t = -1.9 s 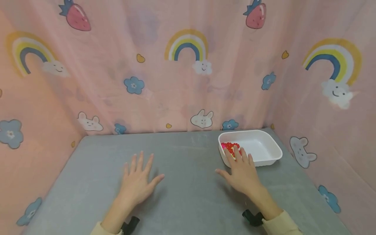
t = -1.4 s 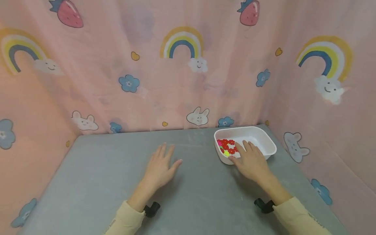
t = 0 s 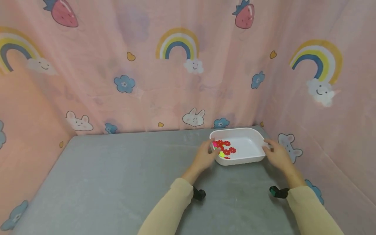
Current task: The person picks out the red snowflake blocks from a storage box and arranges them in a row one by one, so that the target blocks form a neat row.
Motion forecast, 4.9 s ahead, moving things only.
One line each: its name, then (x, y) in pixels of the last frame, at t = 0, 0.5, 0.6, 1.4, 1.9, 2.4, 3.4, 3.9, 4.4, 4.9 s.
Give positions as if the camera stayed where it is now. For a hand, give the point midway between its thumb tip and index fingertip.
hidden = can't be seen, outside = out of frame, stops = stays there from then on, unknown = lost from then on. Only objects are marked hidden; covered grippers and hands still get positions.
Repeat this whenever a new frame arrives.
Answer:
white plastic storage box: (238, 146) (238, 146) (239, 145) (225, 147) (208, 146) (189, 150) (155, 167) (148, 172) stops
left hand: (222, 143) (223, 145) (223, 146) (207, 147) (188, 147) (168, 150) (133, 168) (126, 171) stops
right hand: (268, 142) (269, 144) (269, 145) (255, 147) (240, 146) (221, 150) (190, 163) (186, 158) (173, 154) (159, 156)

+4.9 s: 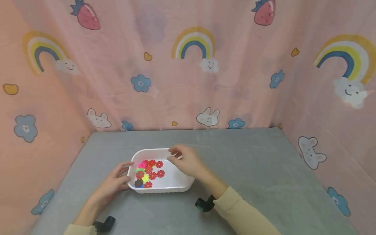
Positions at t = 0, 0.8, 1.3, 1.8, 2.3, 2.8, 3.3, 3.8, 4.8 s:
red snowflake block: (160, 174) (160, 174) (159, 172) (160, 174) (161, 173) (169, 164) (188, 144) (195, 141) (196, 150)
right hand: (173, 155) (162, 169) (164, 172) (165, 174) (166, 172) (174, 164) (193, 142) (201, 139) (205, 146)

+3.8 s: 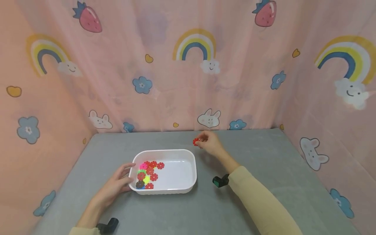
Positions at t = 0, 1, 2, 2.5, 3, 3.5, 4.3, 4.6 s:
red snowflake block: (196, 142) (198, 151) stops
right hand: (202, 140) (206, 147) (193, 140) (173, 157) (158, 174) (152, 183) (154, 186) (155, 185)

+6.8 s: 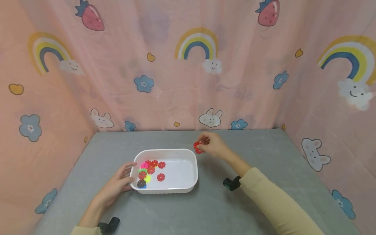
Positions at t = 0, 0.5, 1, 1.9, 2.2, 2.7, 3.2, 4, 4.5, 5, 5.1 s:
red snowflake block: (197, 146) (205, 145) (206, 150) stops
right hand: (202, 144) (211, 143) (212, 148) (211, 140) (207, 138) (197, 142) (183, 155) (168, 170) (166, 176) stops

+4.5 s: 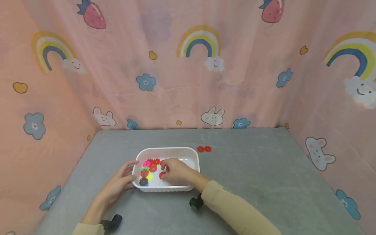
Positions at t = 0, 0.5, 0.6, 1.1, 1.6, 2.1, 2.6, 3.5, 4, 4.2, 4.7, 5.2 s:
red snowflake block: (162, 176) (162, 176) (163, 176) (163, 175) (166, 169) (175, 159) (195, 144) (215, 145) (214, 149) stops
right hand: (168, 174) (168, 176) (168, 175) (169, 174) (172, 168) (182, 157) (201, 142) (220, 143) (221, 145) (222, 144) (216, 136) (202, 136)

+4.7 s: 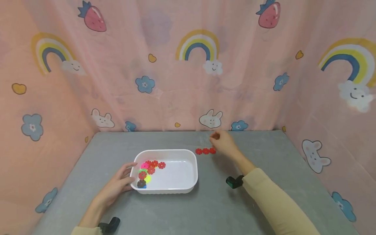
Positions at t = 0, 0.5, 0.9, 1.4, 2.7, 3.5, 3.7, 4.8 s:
red snowflake block: (162, 165) (162, 165) (162, 165) (162, 165) (162, 165) (163, 172) (162, 173) (173, 165)
right hand: (214, 138) (201, 138) (187, 145) (173, 155) (167, 166) (168, 172) (168, 172) (180, 163)

